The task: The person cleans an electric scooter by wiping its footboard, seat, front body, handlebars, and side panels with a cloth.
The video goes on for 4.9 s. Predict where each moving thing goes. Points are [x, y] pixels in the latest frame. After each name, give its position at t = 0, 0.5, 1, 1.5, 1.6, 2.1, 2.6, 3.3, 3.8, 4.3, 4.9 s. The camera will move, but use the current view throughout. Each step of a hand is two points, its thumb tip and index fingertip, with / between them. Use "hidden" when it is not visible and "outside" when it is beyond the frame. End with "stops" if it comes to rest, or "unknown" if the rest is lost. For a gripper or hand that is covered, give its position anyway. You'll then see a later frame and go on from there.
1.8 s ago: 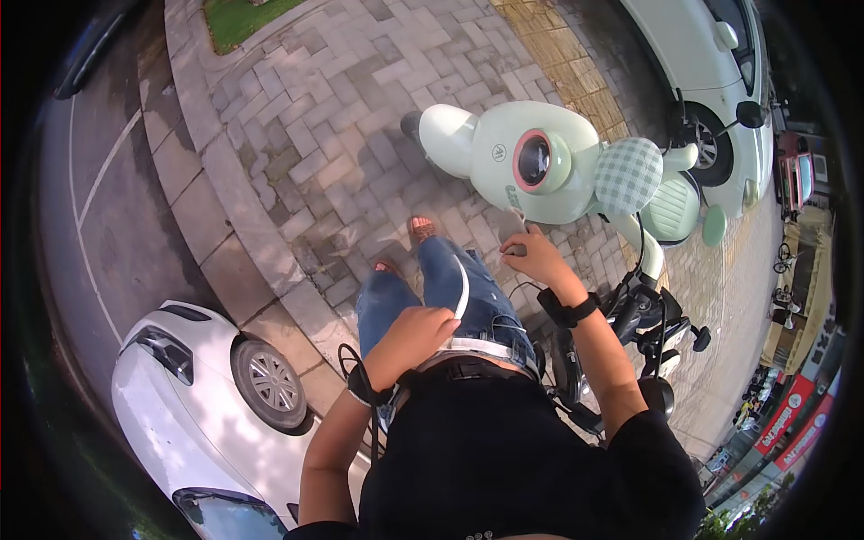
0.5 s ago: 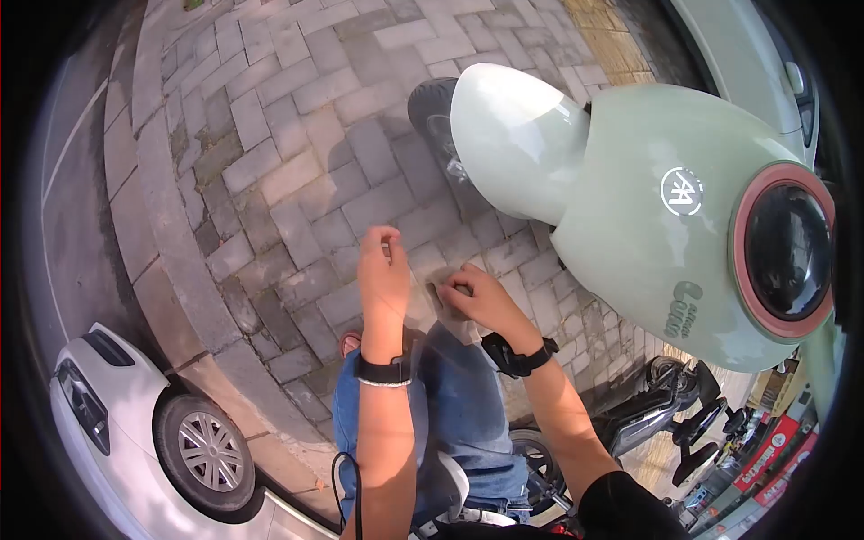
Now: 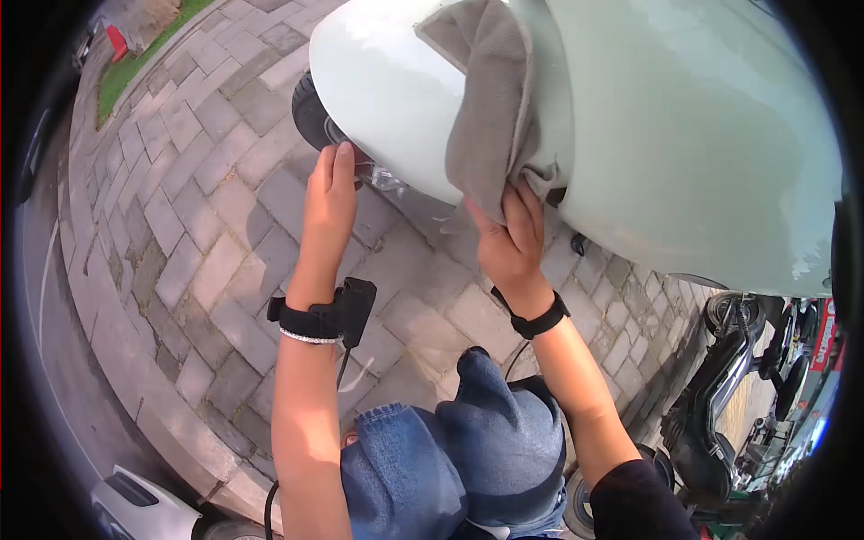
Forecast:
grey cleaning cloth: [493, 105] [430, 154] [518, 227] [493, 218] [514, 208] [598, 254] [571, 233] [603, 246] [559, 222] [671, 224] [618, 220]
left hand: [342, 145]/[359, 151] [336, 146]/[369, 144] [348, 157]/[376, 156] [345, 156]/[371, 150] [345, 159]/[372, 151] [342, 149]/[364, 140] [354, 148]/[384, 142] [365, 159]/[370, 151] [348, 149]/[362, 139] [354, 172]/[374, 163] [321, 207]/[340, 196]
right hand: [489, 208]/[483, 200] [446, 144]/[464, 136] [489, 237]/[513, 210] [482, 225]/[521, 192] [502, 235]/[526, 204] [576, 248]/[575, 241] [554, 255]/[539, 247] [620, 262]/[609, 246] [583, 210]/[576, 207] [688, 221]/[683, 208] [618, 212]/[620, 201]

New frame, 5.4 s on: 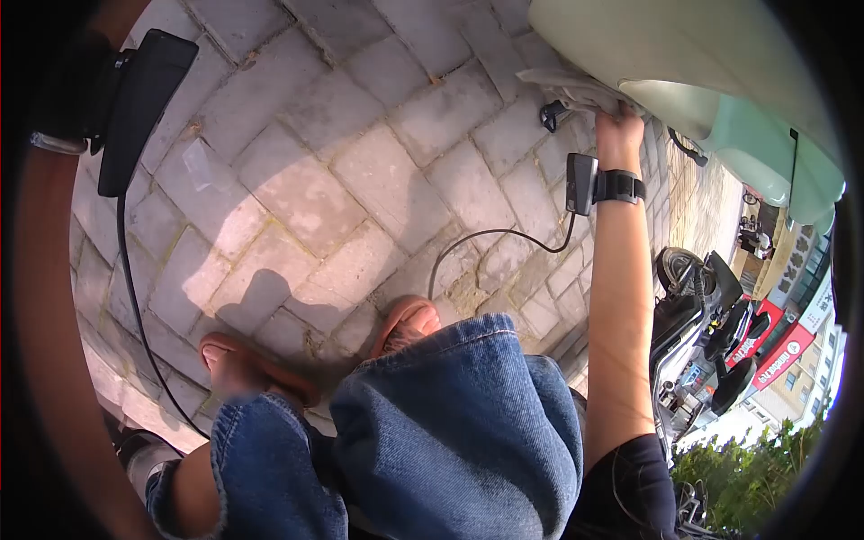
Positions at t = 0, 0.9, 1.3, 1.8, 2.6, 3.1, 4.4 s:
grey cleaning cloth: [583, 94] [597, 84] [802, 221] [594, 41] outside outside hidden
right hand: [622, 93]/[608, 83] [694, 113]/[680, 69] unknown

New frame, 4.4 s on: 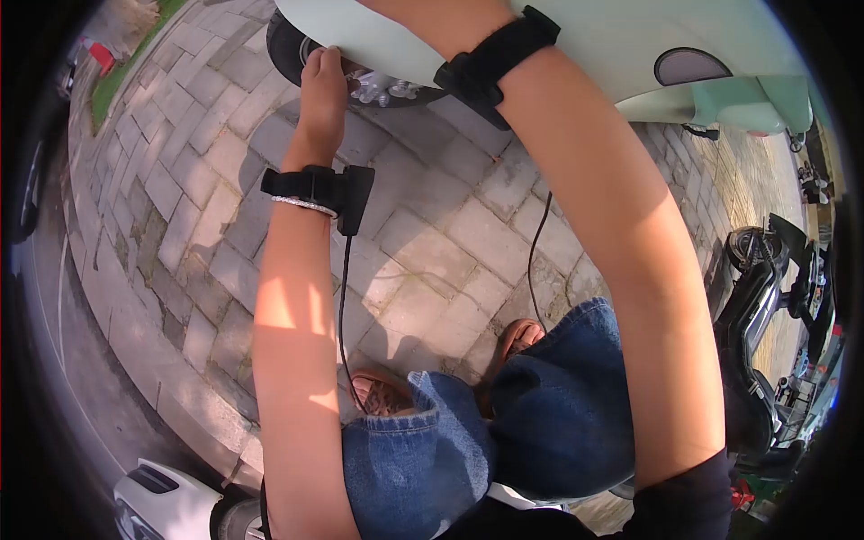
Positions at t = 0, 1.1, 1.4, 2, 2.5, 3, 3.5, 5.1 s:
grey cleaning cloth: hidden [367, 52] outside hidden [516, 22] [470, 29] [615, 133] [515, 103]

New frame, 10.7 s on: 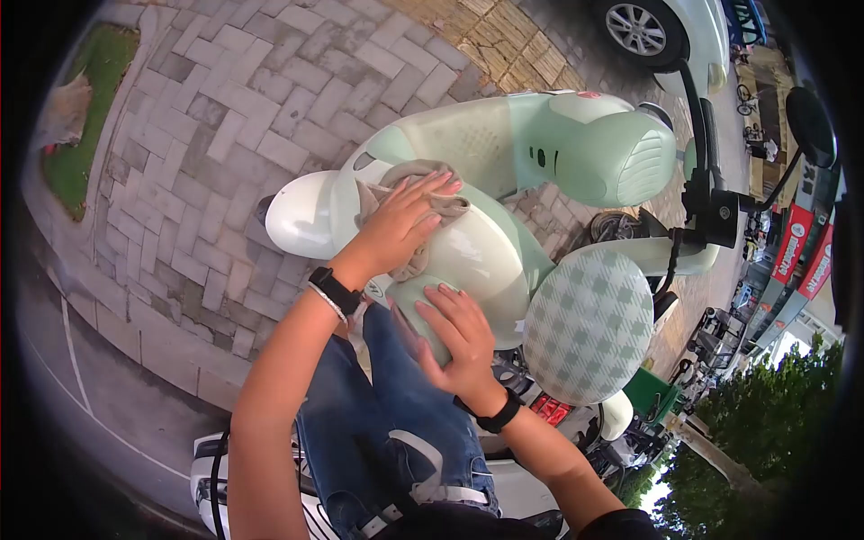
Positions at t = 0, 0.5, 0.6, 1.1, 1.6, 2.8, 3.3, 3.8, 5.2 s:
grey cleaning cloth: [409, 202] [386, 211] [459, 212] [423, 200] [375, 180] [338, 175] [359, 142] [368, 225] [414, 359]
left hand: [441, 220]/[453, 188] [377, 176]/[389, 183] [480, 213]/[485, 193] [427, 170]/[440, 168] [364, 153]/[381, 174] [342, 169]/[349, 183] [371, 121]/[360, 142] [372, 226]/[376, 231] [412, 363]/[427, 360]
right hand: [427, 341]/[422, 308] [425, 336]/[426, 307] [423, 338]/[424, 309] [424, 341]/[423, 310] [425, 348]/[426, 322] [420, 375]/[430, 347] [422, 390]/[426, 362] [439, 339]/[430, 308] [452, 334]/[443, 313]

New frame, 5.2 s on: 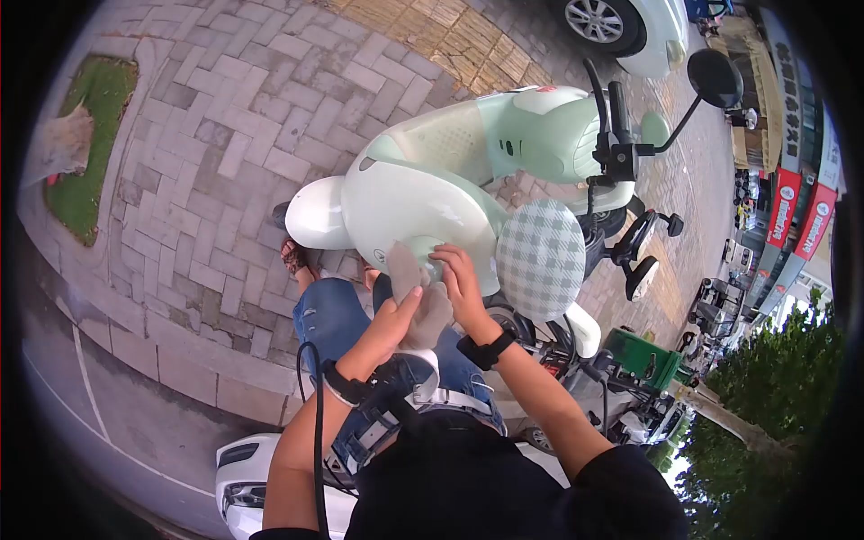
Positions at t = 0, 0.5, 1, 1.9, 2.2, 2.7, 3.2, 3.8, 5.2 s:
grey cleaning cloth: [419, 290] [589, 241] [564, 267] [527, 264] [544, 361] [558, 378] [555, 397] [577, 398] [545, 390]
left hand: [417, 289]/[428, 294] [510, 265]/[512, 242] [450, 245]/[447, 218] [450, 240]/[448, 210] stops
right hand: [443, 270]/[435, 255] [563, 272]/[594, 243] [542, 302]/[568, 272] [510, 282]/[513, 265] [530, 395]/[538, 371] [541, 390]/[565, 369] [536, 413]/[561, 395] [562, 405]/[577, 397] [567, 377]/[549, 367]

